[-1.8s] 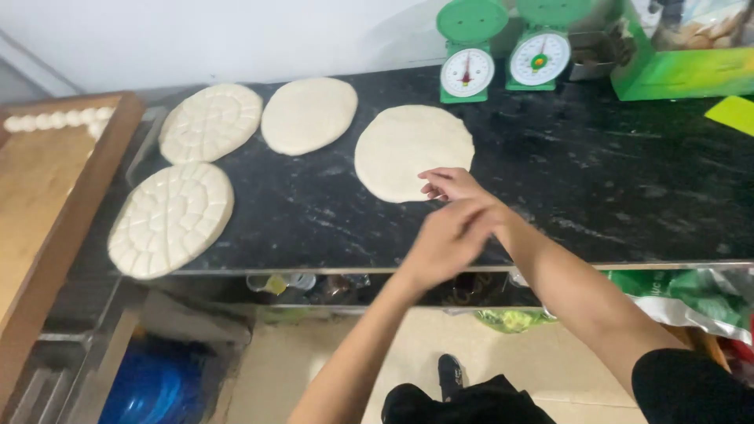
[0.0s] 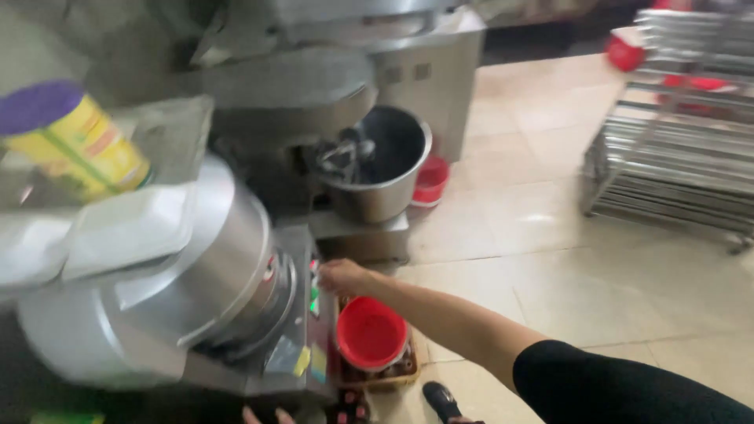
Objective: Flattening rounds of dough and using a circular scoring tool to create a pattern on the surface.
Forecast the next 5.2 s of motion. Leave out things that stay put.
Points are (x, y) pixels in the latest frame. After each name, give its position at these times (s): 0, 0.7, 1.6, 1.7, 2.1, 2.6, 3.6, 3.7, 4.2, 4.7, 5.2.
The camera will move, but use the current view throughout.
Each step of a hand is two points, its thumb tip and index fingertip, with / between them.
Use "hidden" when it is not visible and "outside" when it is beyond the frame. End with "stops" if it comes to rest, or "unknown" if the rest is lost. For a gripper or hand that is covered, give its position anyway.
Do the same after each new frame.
round metal pan: (269, 294) (279, 305) (387, 282) (384, 288) outside hidden hidden hidden hidden outside outside
scored dough round: hidden hidden (391, 288) (388, 293) outside outside outside outside outside stops
left hand: (295, 400)/(265, 389) (291, 398)/(254, 403) (306, 327)/(320, 316) (310, 338)/(320, 329) outside outside outside outside outside outside outside
right hand: (319, 264)/(318, 275) (296, 250)/(290, 259) (449, 261)/(452, 265) (451, 258)/(454, 261) (294, 370)/(294, 366) outside outside outside unknown

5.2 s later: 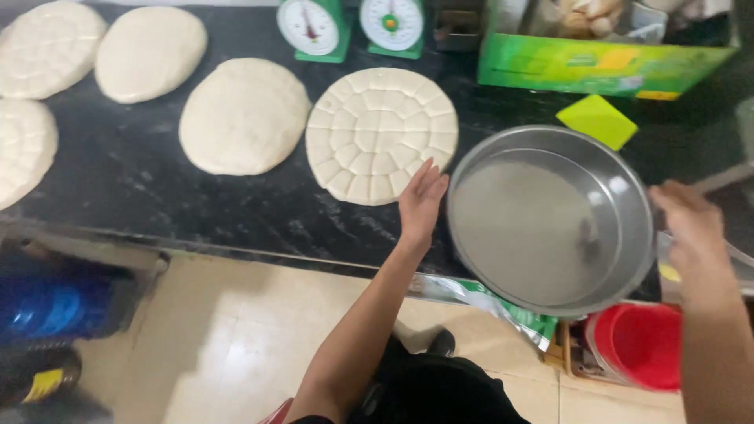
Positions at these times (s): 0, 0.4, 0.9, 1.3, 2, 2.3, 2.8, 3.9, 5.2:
flat dough round: (150, 54) (150, 54) (150, 54) (181, 66) (121, 50) (122, 48) (126, 57) (344, 117) (552, 250)
left hand: (441, 180)/(428, 160) (259, 113)/(249, 100) (82, 45)/(83, 41) (137, 25)/(132, 19) (69, 16)/(82, 9) (58, 13)/(91, 17) (54, 28)/(81, 35) (243, 101)/(304, 86) (579, 218)/(587, 182)
right hand: (647, 193)/(655, 185) (473, 88)/(477, 74) (206, 33)/(217, 30) (181, 10)/(198, 5) (127, 0)/outside (129, 8)/outside (138, 31)/(156, 26) (345, 170)/(399, 101) (614, 218)/(638, 214)

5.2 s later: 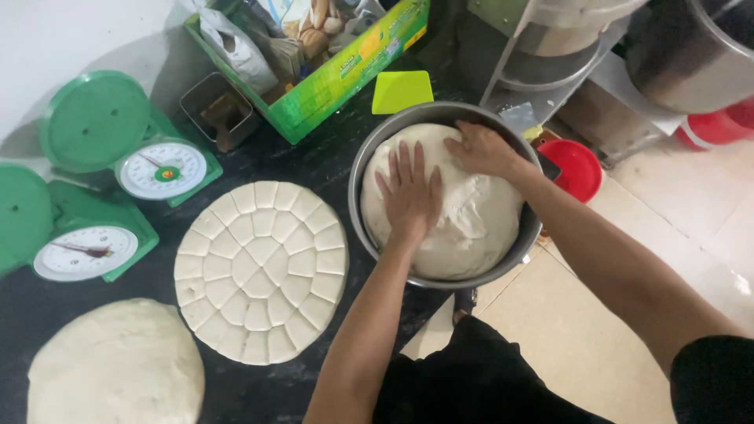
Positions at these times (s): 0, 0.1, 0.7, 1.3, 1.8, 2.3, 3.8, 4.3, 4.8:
left hand: (437, 174)/(413, 145) (438, 176)/(413, 147) (440, 185)/(417, 154) (436, 192)/(409, 155) (409, 175)/(380, 161) (339, 204)/(356, 175) (367, 212)/(348, 194) (448, 183)/(421, 157) (433, 176)/(401, 157)
right hand: (451, 144)/(458, 123) (442, 142)/(454, 123) (449, 143)/(458, 126) (419, 182)/(417, 137) (410, 185)/(393, 148) (388, 202)/(377, 161) (425, 211)/(411, 169) (449, 181)/(448, 142) (430, 171)/(422, 136)

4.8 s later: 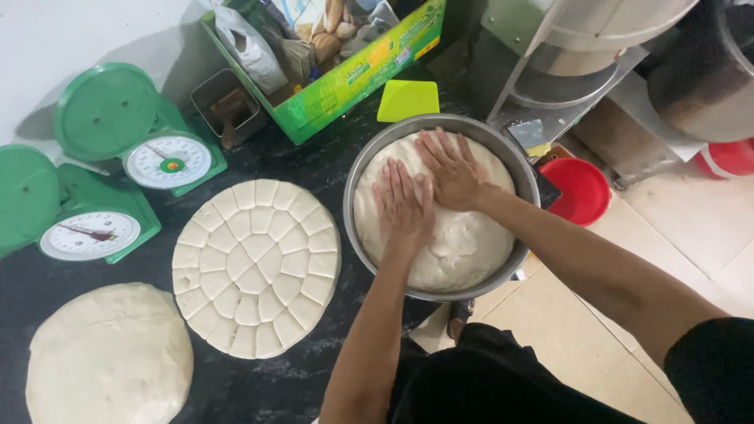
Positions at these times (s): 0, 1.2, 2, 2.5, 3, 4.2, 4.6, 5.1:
left hand: (427, 185)/(398, 162) (319, 210)/(314, 193) (408, 183)/(396, 151) (378, 168)/(379, 142) (346, 187)/(332, 167) (409, 198)/(399, 168) (389, 206)/(366, 198) (362, 238)/(355, 214)
right hand: (425, 180)/(422, 143) (510, 179)/(527, 178) (413, 186)/(409, 148) (431, 158)/(422, 123) (523, 169)/(527, 157) (410, 184)/(404, 148) (391, 199)/(379, 160) (383, 223)/(368, 185)

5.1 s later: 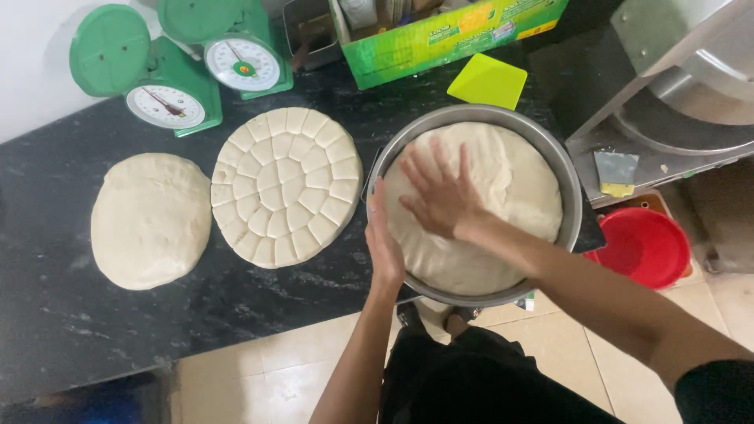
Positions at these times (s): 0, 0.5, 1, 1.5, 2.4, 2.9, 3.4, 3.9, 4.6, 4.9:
round metal pan: (474, 205) (478, 205) (546, 239) (707, 283) outside (710, 126) (714, 118) stops
flat dough round: (471, 208) (471, 209) (539, 241) (688, 279) (725, 156) hidden hidden hidden hidden hidden
yellow-green dough scraper: (488, 81) (488, 81) (488, 81) (488, 81) (488, 81) (488, 81) (488, 81) (488, 81) (488, 81) (490, 99)
left hand: (371, 202)/(380, 180) (421, 142)/(406, 146) (475, 282)/(463, 287) (613, 298)/(594, 284) (650, 172)/(632, 170) (581, 171)/(562, 155) (597, 171)/(570, 154) (601, 159)/(572, 136) (483, 141)/(464, 122) (535, 142)/(529, 109)
right hand: (403, 199)/(406, 157) (505, 219)/(526, 175) (580, 321)/(556, 309) outside outside outside (656, 198)/(654, 187) (630, 194)/(624, 193) (673, 191)/(659, 178) (634, 193)/(622, 178)

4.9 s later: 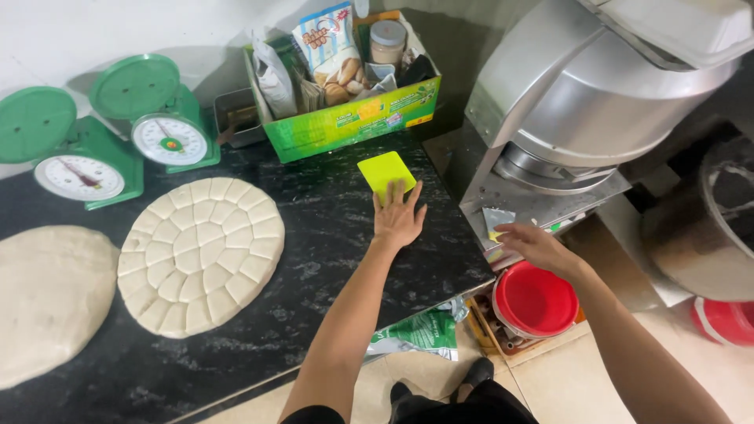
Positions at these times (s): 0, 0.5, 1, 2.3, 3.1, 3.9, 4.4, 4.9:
round metal pan: (554, 172) (554, 172) (554, 172) (554, 172) (561, 181) (664, 285) (476, 338) outside
flat dough round: hidden hidden hidden hidden hidden (629, 291) (463, 318) outside
yellow-green dough scraper: (386, 174) (335, 175) (332, 168) (345, 176) stops
left hand: (423, 205)/(415, 180) (362, 197)/(352, 175) (352, 192)/(358, 178) (490, 231)/(465, 214) (493, 227)/(481, 212) (559, 245)/(565, 253) (383, 390)/(386, 370) outside
right hand: (506, 240)/(497, 229) (532, 236)/(525, 224) (542, 243)/(536, 231) (580, 205)/(570, 204) (590, 188)/(562, 192) (709, 346)/(701, 345) (545, 277)/(538, 260) outside

